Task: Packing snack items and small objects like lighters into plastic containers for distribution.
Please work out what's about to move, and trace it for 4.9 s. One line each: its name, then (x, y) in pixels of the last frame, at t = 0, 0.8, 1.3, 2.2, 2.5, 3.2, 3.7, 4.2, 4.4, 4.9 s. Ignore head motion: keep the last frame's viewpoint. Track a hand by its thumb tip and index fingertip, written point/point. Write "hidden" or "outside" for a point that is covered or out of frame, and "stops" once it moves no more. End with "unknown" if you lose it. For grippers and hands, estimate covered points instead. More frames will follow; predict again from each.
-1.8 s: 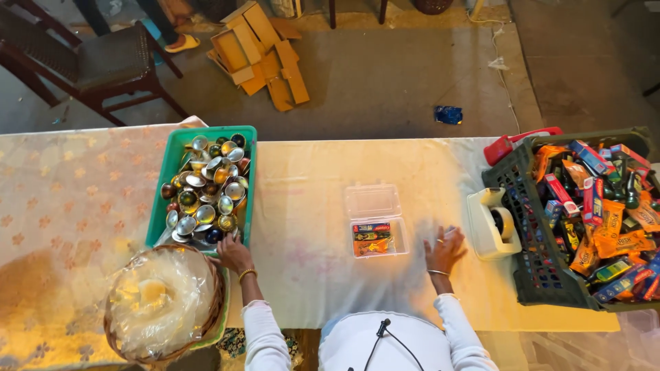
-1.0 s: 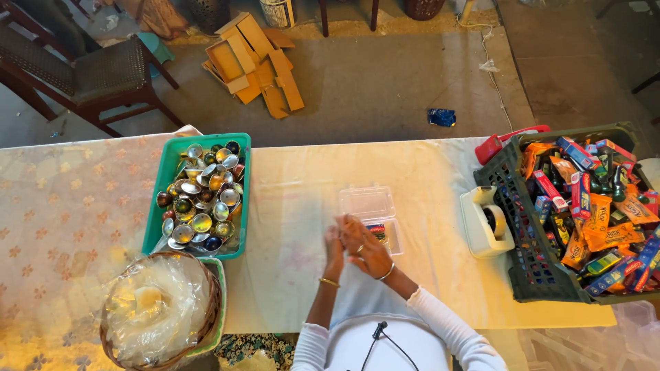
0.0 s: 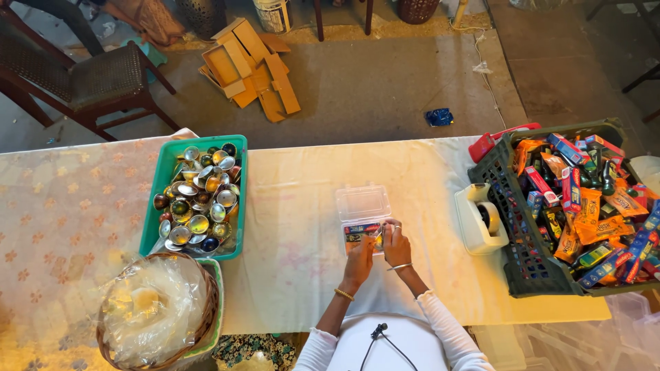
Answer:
small shiny metal bowl: (377, 237) (377, 230) hidden hidden (365, 232) (367, 236) (369, 240) (367, 239) (368, 236) (366, 245)
folded brown sandpaper piece: (392, 226) (388, 231) (370, 230) (363, 232) (371, 227) (367, 229) (377, 230) (373, 231) (372, 228) (377, 240)
right hand: (385, 226)/(384, 222) (383, 232)/(384, 223) (363, 248)/(365, 227) (362, 248)/(363, 230) (363, 237)/(366, 220) (368, 240)/(363, 223) (375, 230)/(373, 223) (374, 228)/(370, 230) (370, 231)/(367, 226) (374, 231)/(368, 240)

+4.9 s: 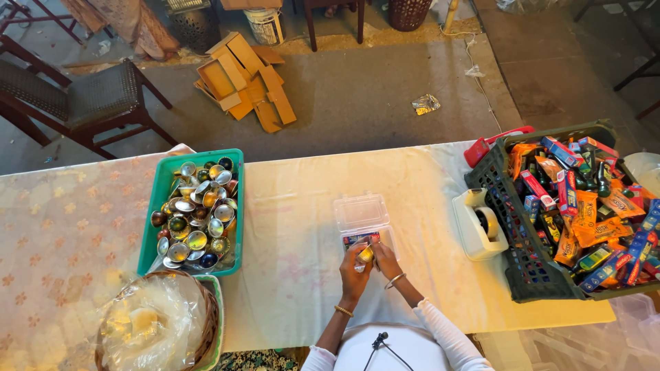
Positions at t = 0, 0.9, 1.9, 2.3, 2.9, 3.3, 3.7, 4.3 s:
small shiny metal bowl: (365, 255) hidden hidden (364, 239) (356, 238) (362, 240) hidden hidden
folded brown sandpaper piece: (376, 249) (357, 242) (356, 236) (369, 231) (389, 230) (390, 227) (377, 240) (368, 241)
left hand: (370, 259)/(364, 245) (355, 250)/(363, 243) (351, 244)/(360, 239) (359, 235)/(365, 232) (345, 238)/(351, 234) (352, 238)/(356, 234) (360, 245)/(366, 236) (366, 246)/(371, 242)
right hand: (373, 240)/(368, 249) (363, 252)/(360, 235) (364, 250)/(356, 232) (367, 247)/(378, 222) (401, 230)/(390, 227) (401, 231)/(395, 227) (359, 258)/(353, 241) (367, 255)/(362, 236)

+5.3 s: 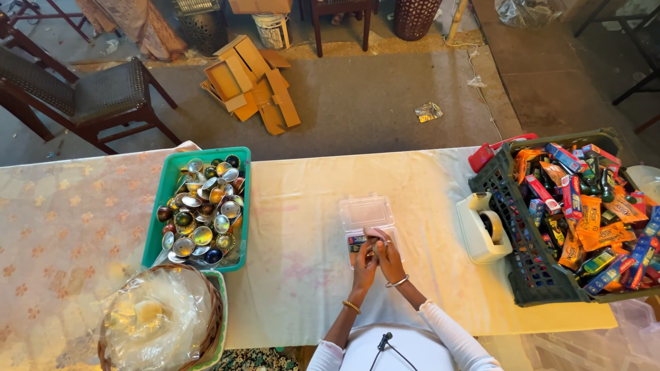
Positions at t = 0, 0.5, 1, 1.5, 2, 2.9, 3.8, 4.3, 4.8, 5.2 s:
small shiny metal bowl: (372, 245) (369, 246) (365, 241) (361, 241) (357, 242) (376, 241) hidden hidden (372, 242) (373, 244)
folded brown sandpaper piece: (376, 235) (375, 235) (374, 235) (364, 224) (352, 229) (378, 231) (355, 244) (377, 230) (378, 234) (374, 240)
left hand: (375, 251)/(375, 242) (372, 246)/(374, 239) (367, 242)/(366, 235) (366, 230)/(370, 225) (351, 227)/(355, 225) (380, 247)/(372, 233) (358, 239)/(364, 238) (374, 243)/(377, 235) (373, 245)/(377, 242) (367, 240)/(376, 246)
right hand: (376, 242)/(369, 232) (373, 238)/(367, 229) (368, 243)/(368, 225) (363, 226)/(359, 215) (358, 236)/(354, 218) (378, 228)/(374, 225) (355, 253)/(354, 233) (383, 228)/(376, 225) (377, 231)/(372, 230) (368, 244)/(366, 239)

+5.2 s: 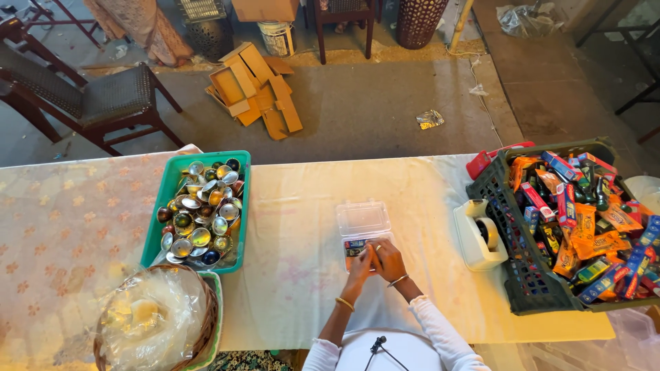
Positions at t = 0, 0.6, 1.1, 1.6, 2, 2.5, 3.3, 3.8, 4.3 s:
small shiny metal bowl: (375, 248) (376, 251) (378, 254) (357, 255) hidden hidden (372, 256) (369, 265) (375, 263)
folded brown sandpaper piece: (375, 244) (373, 244) (382, 238) (360, 246) (351, 251) (345, 257) (380, 254) (421, 247) (442, 250)
left hand: (368, 245)/(378, 251) (369, 248)/(382, 251) (374, 250)/(373, 244) (364, 255)/(357, 245) (353, 250)/(358, 247) (349, 252)/(348, 246) (375, 263)/(372, 245) (376, 271)/(372, 256) (369, 256)/(374, 258)
right hand: (369, 248)/(368, 243) (369, 240)/(368, 238) (402, 231)/(380, 224) (374, 236)/(358, 232) (356, 248)/(352, 236) (352, 256)/(346, 242) (381, 248)/(374, 248) (431, 244)/(433, 243) (381, 267)/(383, 248)

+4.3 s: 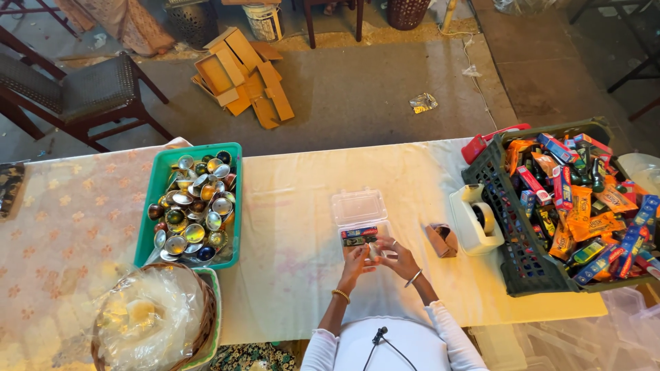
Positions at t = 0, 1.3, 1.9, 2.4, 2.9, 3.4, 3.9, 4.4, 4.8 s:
clear plastic hinged box: (361, 224) (361, 224) (361, 224) (361, 224) (364, 222) (367, 237) stops
small shiny metal bowl: (373, 251) (383, 238) (381, 237) (384, 241) (384, 241) (385, 240) (381, 242) stops
left hand: (367, 245)/(372, 247) (367, 261)/(363, 248) (376, 263)/(373, 238) (380, 272)/(384, 239) (375, 265)/(384, 241) (367, 264)/(378, 245) (363, 248)/(362, 243) (345, 250)/(338, 247) (348, 251)/(338, 240)
right hand: (379, 255)/(381, 236) (383, 250)/(382, 239) (382, 262)/(381, 239) (389, 239)/(386, 238) (381, 218)/(388, 209) (393, 246)/(389, 226) (390, 241)/(390, 230) (385, 245)/(391, 229) (381, 252)/(387, 230)

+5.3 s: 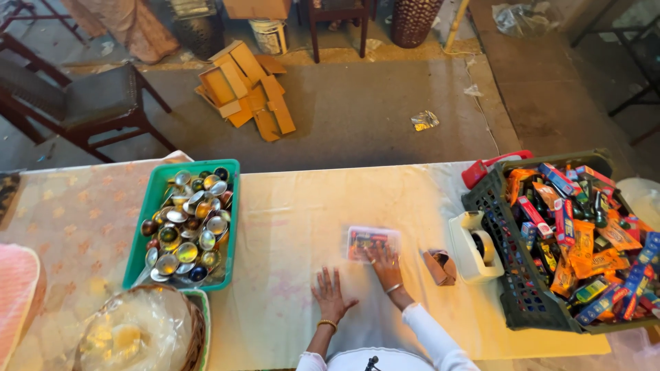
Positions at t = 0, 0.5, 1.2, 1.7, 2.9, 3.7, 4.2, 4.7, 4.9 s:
clear plastic hinged box: (372, 244) (410, 190) (422, 182) (441, 177) stops
bunch of colorful small packets: hidden hidden hidden hidden hidden (589, 191) (615, 180) (410, 253) (372, 274)
left hand: (361, 300)/(335, 267) (364, 301)/(336, 263) (362, 296)/(333, 261) (364, 299)/(339, 258) (369, 299)/(343, 260) (379, 298)/(352, 260) (382, 299)/(353, 260) (379, 274)/(361, 256) (367, 268)/(365, 264)
right hand: (377, 261)/(366, 246) (414, 205)/(412, 191) (428, 194)/(425, 179) (407, 231)/(419, 208) (576, 206)/(595, 191) (567, 192)/(592, 190) (591, 184)/(615, 187) (411, 261)/(416, 258) (372, 274)/(376, 275)

